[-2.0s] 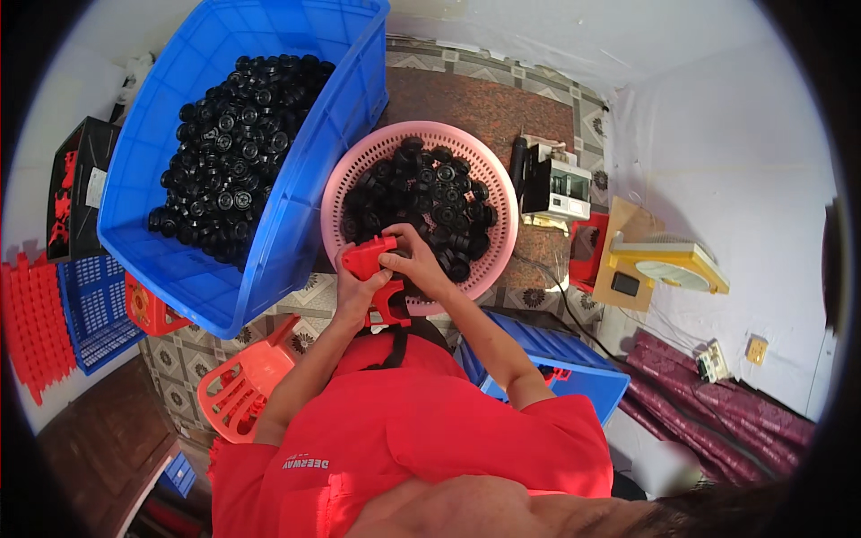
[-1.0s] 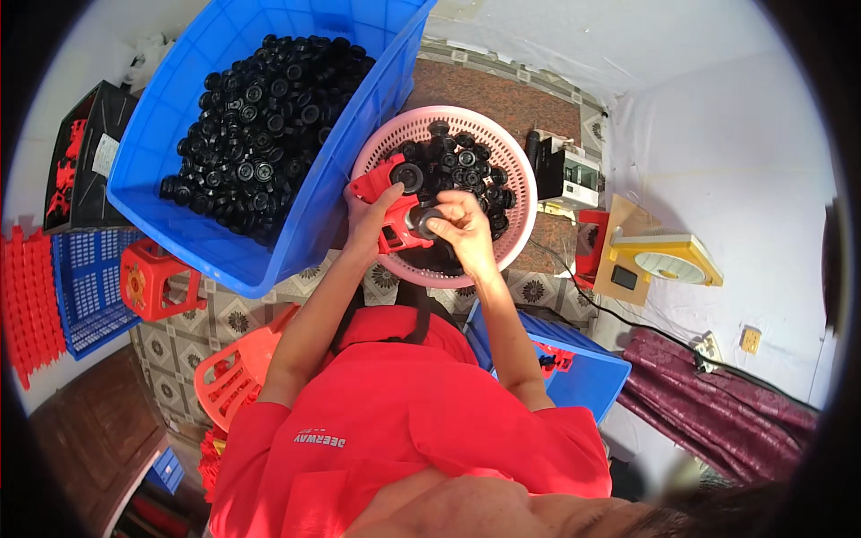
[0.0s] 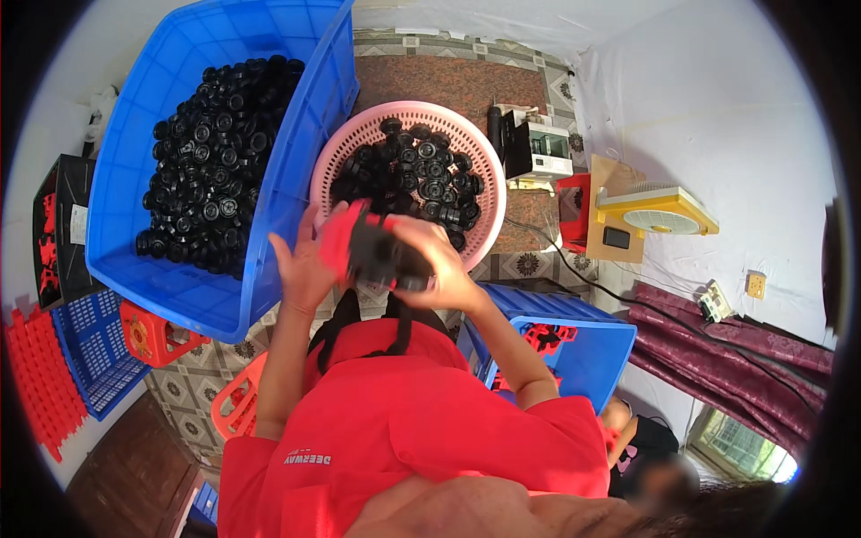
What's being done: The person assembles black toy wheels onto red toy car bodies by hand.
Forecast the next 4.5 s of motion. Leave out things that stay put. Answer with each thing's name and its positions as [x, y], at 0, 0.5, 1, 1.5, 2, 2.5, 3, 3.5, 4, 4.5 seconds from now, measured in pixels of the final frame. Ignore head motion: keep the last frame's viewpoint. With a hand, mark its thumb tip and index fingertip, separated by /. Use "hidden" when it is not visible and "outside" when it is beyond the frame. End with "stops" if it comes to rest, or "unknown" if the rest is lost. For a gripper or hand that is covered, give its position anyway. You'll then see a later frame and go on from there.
red toy car body: [370, 247] [364, 256] [376, 249] [372, 275] [369, 258] [360, 217] [325, 198] [58, 255] hidden hidden
black toy wheel: [376, 219] [390, 235] hidden hidden hidden hidden hidden hidden hidden hidden
black toy wheel: [389, 260] [398, 278] hidden hidden hidden hidden hidden hidden hidden hidden
black toy wheel: hidden hidden [400, 224] [392, 262] [374, 233] [370, 187] [354, 174] [39, 239] hidden hidden
black toy wheel: hidden hidden hidden hidden hidden [411, 196] [383, 230] [68, 223] hidden hidden
left hand: [275, 231]/[320, 195] [343, 250]/[363, 223] [384, 240]/[357, 209] [384, 278]/[363, 232] [371, 248]/[345, 226] [362, 202]/[330, 183] [369, 250]/[253, 177] [66, 240]/[54, 287] [178, 305]/[179, 247] [484, 370]/[486, 361]
right hand: [400, 285]/[395, 228] [434, 168]/[442, 158] [396, 222]/[402, 205] [387, 265]/[387, 224] [371, 132]/[393, 126] [417, 194]/[412, 178] [385, 233]/[375, 165] [269, 257]/[266, 203] [403, 312]/[407, 299] [498, 338]/[508, 350]

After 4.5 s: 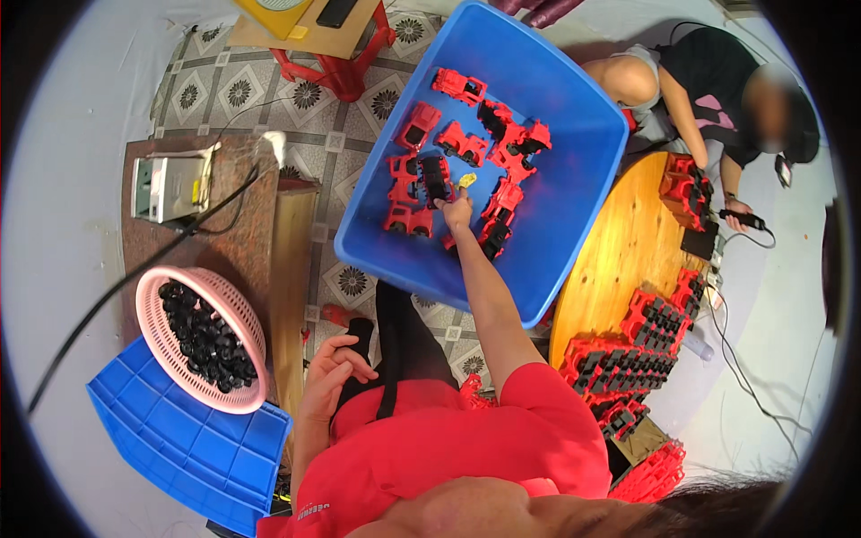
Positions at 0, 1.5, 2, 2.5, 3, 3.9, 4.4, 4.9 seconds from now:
red toy car body: [435, 180] [249, 419] [234, 411] [233, 406] [233, 399] [213, 399] [210, 404] [220, 435]
black toy wheel: hidden hidden [207, 408] [211, 398] [218, 384] [195, 389] stops
black toy wheel: hidden hidden hidden hidden hidden [197, 370] [216, 393] hidden
left hand: [348, 364]/[354, 338] [241, 432]/[232, 405] [216, 410]/[213, 401] [220, 404]/[215, 396] [217, 395]/[214, 393] [196, 398]/[204, 405] [207, 411]/[199, 403] [213, 458]/[205, 408]
right hand: [436, 200]/[463, 187] [213, 286]/[212, 279] [200, 400]/[193, 400] [205, 388]/[198, 389] [216, 384]/[204, 371] [193, 367]/[184, 362] [209, 398]/[205, 375] [228, 418]/[197, 436]

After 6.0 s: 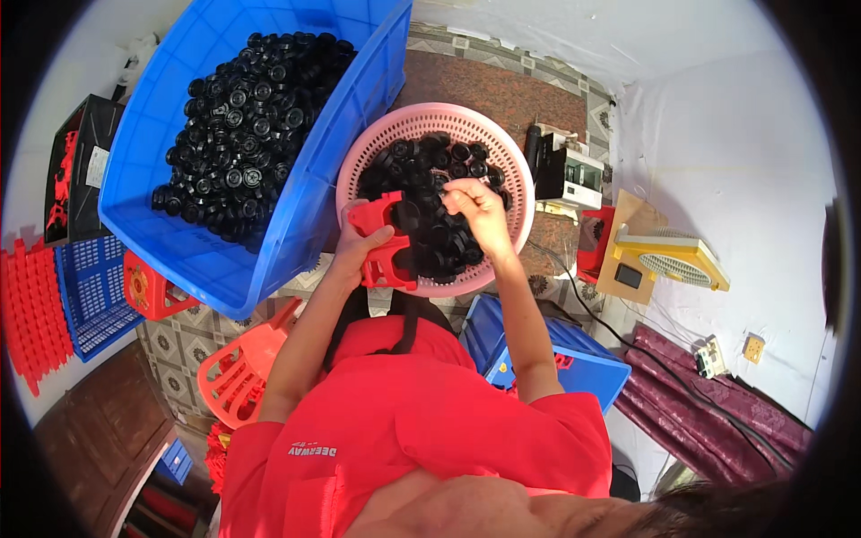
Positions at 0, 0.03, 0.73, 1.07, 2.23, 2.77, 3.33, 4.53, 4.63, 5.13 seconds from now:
red toy car body: [383, 242] [383, 242] [373, 239] [379, 250] [400, 217] [392, 227] [26, 207] hidden hidden hidden
red toy car body: hidden hidden hidden hidden hidden hidden hidden [503, 328] [515, 342] [494, 345]
black toy wheel: hidden hidden [412, 213] [399, 230] [415, 192] [421, 212] hidden hidden hidden hidden
black toy wheel: hidden hidden hidden hidden [429, 237] [439, 270] hidden hidden hidden hidden
left hand: [391, 229]/[370, 202] [392, 230]/[370, 203] [380, 223]/[351, 200] [394, 240]/[363, 208] [409, 198]/[374, 179] [421, 275]/[330, 175] unknown
right hand: [459, 186]/[453, 181] [454, 195]/[448, 188] [427, 207]/[415, 194] [408, 230]/[408, 198] [435, 232]/[431, 221] [433, 266]/[443, 208] [396, 288]/[392, 272] [492, 329]/[503, 338] [509, 344]/[512, 342] [469, 370]/[512, 359]

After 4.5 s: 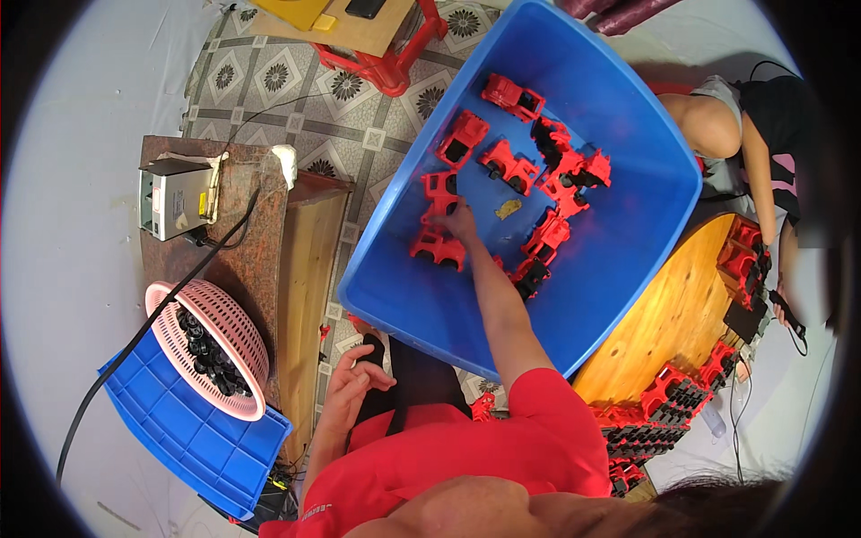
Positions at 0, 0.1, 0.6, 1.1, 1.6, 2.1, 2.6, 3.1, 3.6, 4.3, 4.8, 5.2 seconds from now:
red toy car body: [441, 196] [449, 199] [275, 398] [243, 444] [228, 429] [230, 428] [244, 427] [220, 417] [214, 418] [218, 420] [212, 427] [249, 471]
black toy wheel: hidden hidden hidden hidden [193, 408] [216, 414] [229, 412] [203, 406] [198, 406] [200, 404] [201, 414] [208, 414]
black toy wheel: hidden hidden hidden hidden hidden hidden hidden [192, 391] [218, 412] [231, 409] [222, 425] [229, 424]
left hand: [364, 375]/[371, 348] [365, 373]/[369, 343] [288, 409]/[256, 381] [235, 454]/[222, 423] [211, 427]/[211, 414] [220, 426]/[211, 408] [227, 423]/[231, 415] [202, 417]/[211, 412] [199, 416]/[200, 413] [200, 419]/[203, 410] [219, 437]/[207, 421] [233, 472]/[235, 422]
right hand: [433, 219]/[461, 194] [439, 218]/[455, 197] [311, 423]/[278, 398] [223, 305]/[217, 299] [191, 407]/[183, 400] [213, 419]/[204, 397] [214, 368]/[208, 368] [190, 392]/[186, 386] [218, 414]/[211, 406] [229, 405]/[214, 395] [221, 428]/[205, 401] [240, 453]/[225, 469]

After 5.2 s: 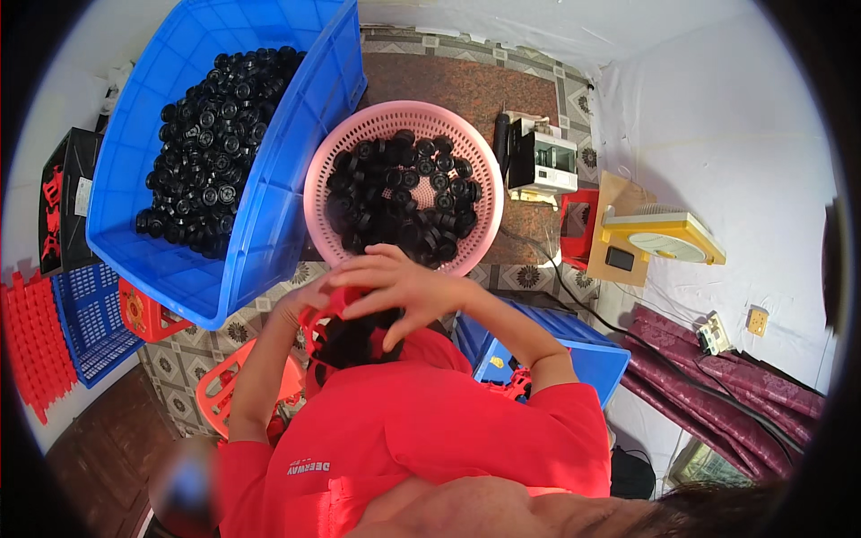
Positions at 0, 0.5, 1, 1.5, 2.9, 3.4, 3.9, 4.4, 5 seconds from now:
red toy car body: [347, 323] [349, 267] [349, 252] [356, 276] [364, 223] [119, 211] hidden hidden hidden
red toy car body: hidden hidden hidden hidden hidden hidden hidden [517, 374] [500, 362]
black toy wheel: hidden hidden [369, 226] [373, 263] [379, 188] [93, 184] hidden hidden hidden
black toy wheel: hidden hidden hidden hidden [403, 239] [136, 181] hidden hidden hidden
left hand: [325, 298]/[363, 263] [318, 247]/[334, 229] [348, 232]/[327, 213] [366, 271]/[339, 235] [374, 238]/[307, 188] [117, 207]/[100, 206] [120, 200]/[129, 154] [449, 387]/[455, 375] [474, 385]/[477, 371]
right hand: [384, 313]/[347, 298] [436, 152]/[436, 139] [381, 224]/[377, 209] [377, 266]/[370, 223] [398, 241]/[395, 192] [303, 268]/[298, 182] [384, 303]/[388, 289] [505, 359]/[506, 363] [495, 360]/[494, 364]

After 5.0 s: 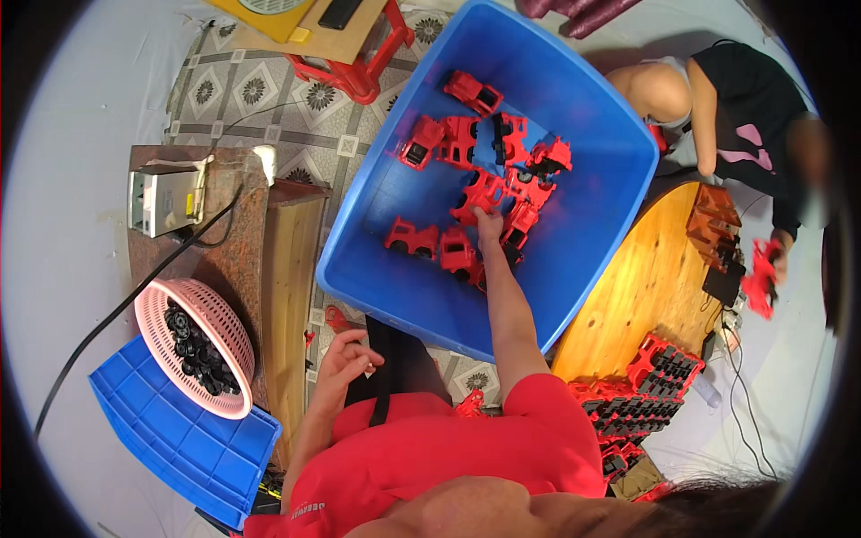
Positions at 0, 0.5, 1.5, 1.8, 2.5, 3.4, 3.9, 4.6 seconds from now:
red toy car body: [479, 196] [270, 357] [226, 437] [215, 427] [220, 413] [192, 414] [196, 421] [221, 440]
black toy wheel: hidden hidden [190, 337] [191, 424] [209, 394] [182, 395] [185, 406] [206, 418]
black toy wheel: hidden hidden hidden hidden hidden [200, 397] [202, 407] [231, 440]
left hand: [365, 358]/[364, 333] [284, 352]/[251, 333] [217, 437]/[213, 419] [205, 427]/[204, 411] [207, 408]/[213, 402] [181, 408]/[190, 410] [196, 422]/[199, 424] [222, 461]/[212, 412]
right hand: [471, 206]/[482, 203] [310, 377]/[288, 360] [188, 337]/[185, 335] [188, 422]/[181, 415] [189, 391]/[194, 382] [198, 397]/[192, 390] [196, 412]/[198, 395] [178, 348]/[172, 337]

